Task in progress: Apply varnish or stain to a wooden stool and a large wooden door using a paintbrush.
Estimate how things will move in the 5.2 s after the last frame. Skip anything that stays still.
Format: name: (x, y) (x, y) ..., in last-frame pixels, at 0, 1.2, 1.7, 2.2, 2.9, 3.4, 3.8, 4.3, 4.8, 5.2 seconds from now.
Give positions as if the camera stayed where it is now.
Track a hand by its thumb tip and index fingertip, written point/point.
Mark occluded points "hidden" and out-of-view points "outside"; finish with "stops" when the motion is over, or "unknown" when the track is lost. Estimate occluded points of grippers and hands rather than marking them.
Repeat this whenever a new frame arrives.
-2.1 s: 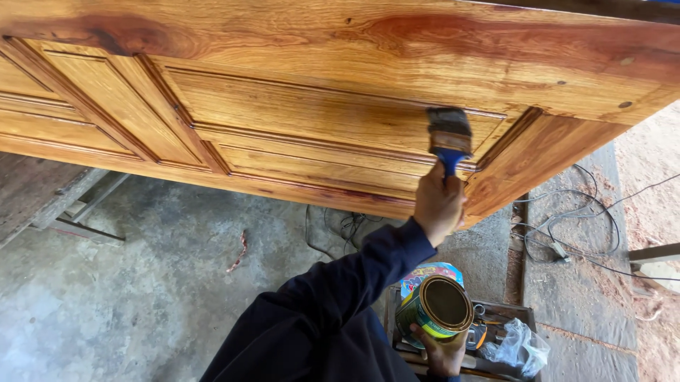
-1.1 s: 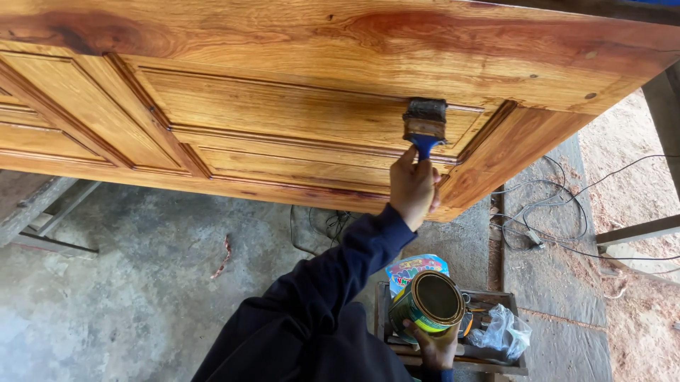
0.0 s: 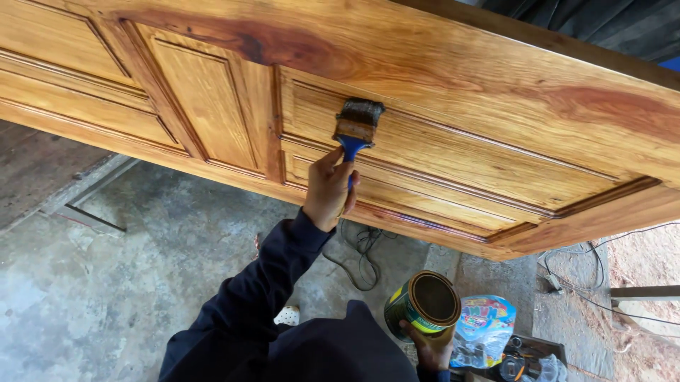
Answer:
blue-handled paintbrush: (353, 142) (283, 194) (280, 144) (282, 123) (279, 120) (282, 123) (279, 124) stops
open yellow-green varnish can: (427, 305) (372, 300) (372, 307) (375, 307) (373, 305) stops
left hand: (351, 162)/(353, 145) (283, 213)/(289, 219) (282, 165)/(294, 157) (285, 141)/(299, 136) (279, 139)/(296, 128) (279, 143)/(296, 135) stops
right hand: (405, 324)/(434, 303) (351, 321)/(392, 297) (348, 328)/(388, 310) (351, 329)/(389, 309) (350, 328)/(388, 306) stops

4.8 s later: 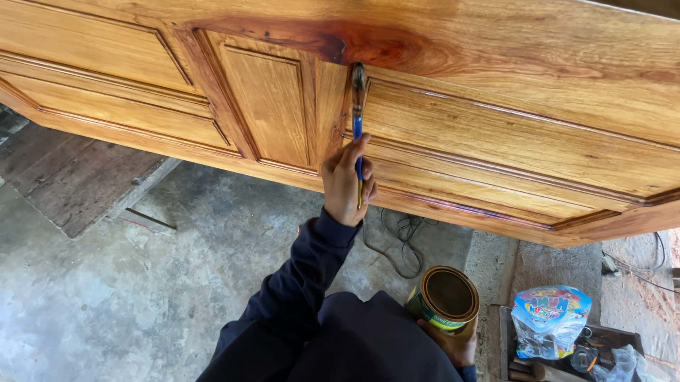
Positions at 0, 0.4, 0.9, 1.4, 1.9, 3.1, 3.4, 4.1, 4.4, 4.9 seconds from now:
blue-handled paintbrush: (358, 124) (358, 124) (359, 139) (359, 168) (367, 162) (537, 194) (423, 173) (635, 234) (585, 207) (432, 171)
open yellow-green varnish can: (445, 298) (442, 297) (445, 300) (444, 299) (451, 305) (536, 321) (555, 320) (591, 362) (584, 368) (584, 354)
left hand: (358, 144)/(372, 136) (361, 144)/(373, 137) (359, 159)/(371, 154) (360, 188)/(363, 187) (366, 179)/(369, 182) (525, 212)/(525, 211) (422, 193)/(420, 200) (623, 246)/(612, 249) (582, 219)/(575, 229) (439, 185)/(445, 198)
right hand: (424, 321)/(463, 298) (422, 320)/(459, 296) (424, 324)/(460, 302) (424, 322)/(460, 300) (430, 329)/(469, 306) (513, 339)/(547, 320) (533, 336)/(552, 324) (564, 378)/(600, 362) outside/(593, 371) (555, 373)/(581, 354)

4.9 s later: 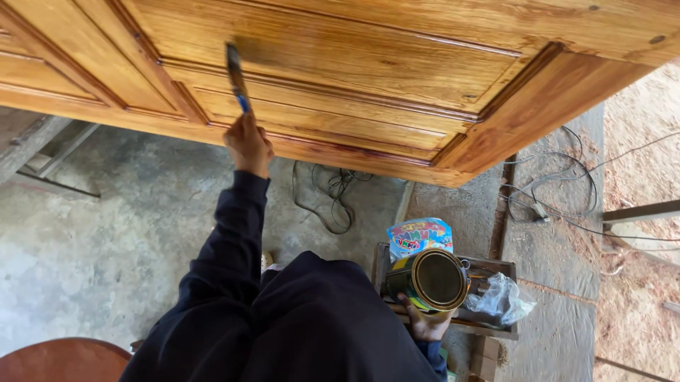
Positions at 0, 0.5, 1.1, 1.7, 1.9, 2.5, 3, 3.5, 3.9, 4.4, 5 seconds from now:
blue-handled paintbrush: (241, 95) (397, 117) (286, 149) (201, 165) (186, 163) (171, 180) (140, 235) (150, 233) (129, 226) (178, 262) (234, 272)
open yellow-green varnish can: (430, 281) (420, 278) (395, 272) (331, 265) (327, 275) (305, 271) (297, 258) (294, 252) (294, 252) (288, 254) (289, 260)
left hand: (254, 112)/(263, 126) (402, 134)/(404, 145) (278, 170)/(284, 153) (172, 182)/(196, 160) (150, 183)/(181, 163) (160, 185)/(165, 172) (93, 260)/(115, 240) (117, 263)/(133, 243) (100, 257)/(109, 234) (146, 287)/(161, 281) (222, 287)/(228, 278)
right hand: (402, 300)/(429, 282) (404, 301)/(441, 283) (376, 283)/(422, 273) (366, 273)/(374, 256) (360, 279)/(370, 261) (281, 277)/(338, 274) (272, 270)/(331, 257) (267, 266)/(325, 251) (268, 263)/(327, 247) (326, 254)/(309, 229) (281, 274)/(320, 258)

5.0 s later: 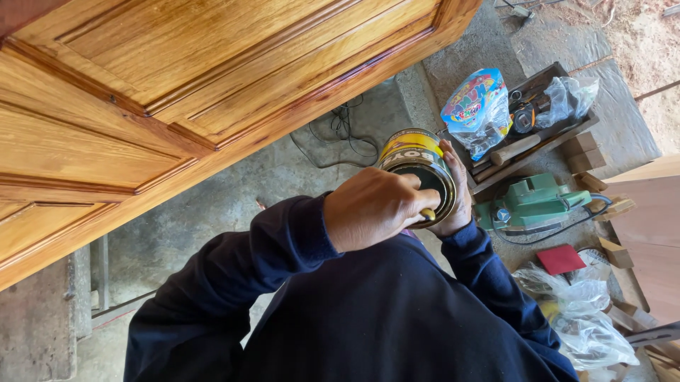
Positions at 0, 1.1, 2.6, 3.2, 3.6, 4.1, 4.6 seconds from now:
blue-handled paintbrush: (421, 204) (410, 192) (419, 189) (413, 191) (413, 185) (389, 162) (357, 192)
open yellow-green varnish can: (416, 178) (411, 174) (420, 175) (415, 172) (417, 173) (417, 168) (406, 161)
left hand: (421, 222)/(422, 210) (413, 206)/(416, 194) (426, 206)/(425, 193) (417, 206)/(419, 189) (414, 206)/(417, 187) (379, 155)/(375, 150) (352, 195)/(348, 189)
right hand: (419, 194)/(445, 155) (414, 189)/(441, 149) (451, 170)/(450, 142) (453, 148)/(422, 137) (454, 152)/(422, 140) (410, 188)/(430, 144) (388, 195)/(414, 152)

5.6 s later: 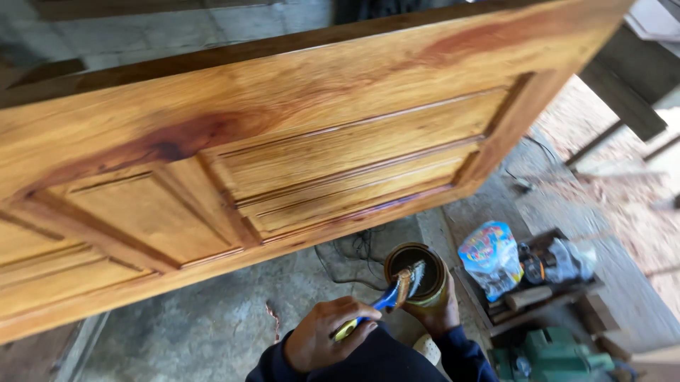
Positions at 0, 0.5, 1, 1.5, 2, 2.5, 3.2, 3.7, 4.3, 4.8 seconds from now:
blue-handled paintbrush: (387, 300) (398, 303) (393, 317) (376, 316) (379, 294) (398, 270) (460, 218) (441, 176) (372, 198) (291, 224)
open yellow-green varnish can: (416, 276) (419, 284) (428, 288) (420, 288) (427, 273) (435, 251) (439, 209) (488, 226) (466, 248) (429, 268)
left hand: (374, 329)/(378, 319) (376, 338)/(381, 325) (373, 372)/(384, 342) (357, 357)/(364, 343) (356, 328)/(366, 306) (387, 304)/(383, 274) (480, 239)/(474, 239) (462, 189)/(457, 194) (388, 210)/(387, 214) (302, 236)/(303, 244)
right hand: (399, 305)/(434, 260) (397, 308)/(442, 268) (423, 311)/(447, 272) (402, 316)/(440, 271) (420, 291)/(435, 256) (449, 248)/(431, 232) (432, 231)/(450, 197) (475, 250)/(495, 218) (455, 272)/(471, 244) (417, 295)/(434, 262)

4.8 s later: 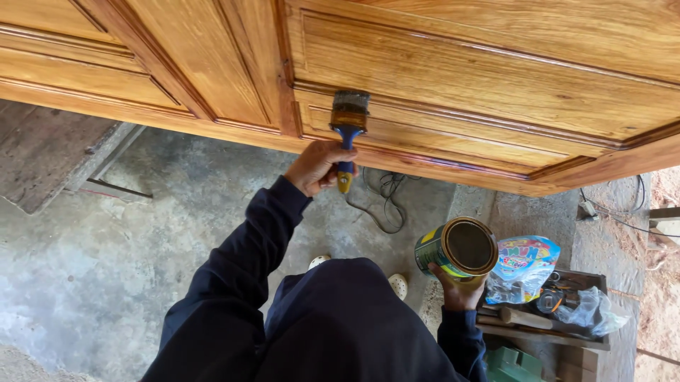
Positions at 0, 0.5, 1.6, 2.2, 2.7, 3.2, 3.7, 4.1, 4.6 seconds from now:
blue-handled paintbrush: (348, 134) (297, 125) (583, 192) (620, 179) (519, 157) (410, 139) (331, 121) (305, 120) (403, 134)
open yellow-green varnish can: (459, 249) (446, 246) (546, 274) (554, 275) (519, 258) (494, 257) (482, 254) (471, 255) (494, 262)
left hand: (353, 153)/(350, 161) (304, 139)/(304, 147) (594, 210)/(589, 213) (638, 197)/(632, 202) (530, 172)/(528, 181) (416, 149)/(415, 157) (334, 129)/(335, 139) (310, 132)/(312, 142) (414, 145)/(415, 154)
right hand: (432, 267)/(467, 247) (419, 264)/(457, 243) (520, 287)/(555, 274) (529, 290)/(560, 274) (496, 276)/(522, 257) (472, 279)/(501, 257) (460, 275)/(486, 252) (447, 276)/(478, 253) (468, 282)/(507, 261)

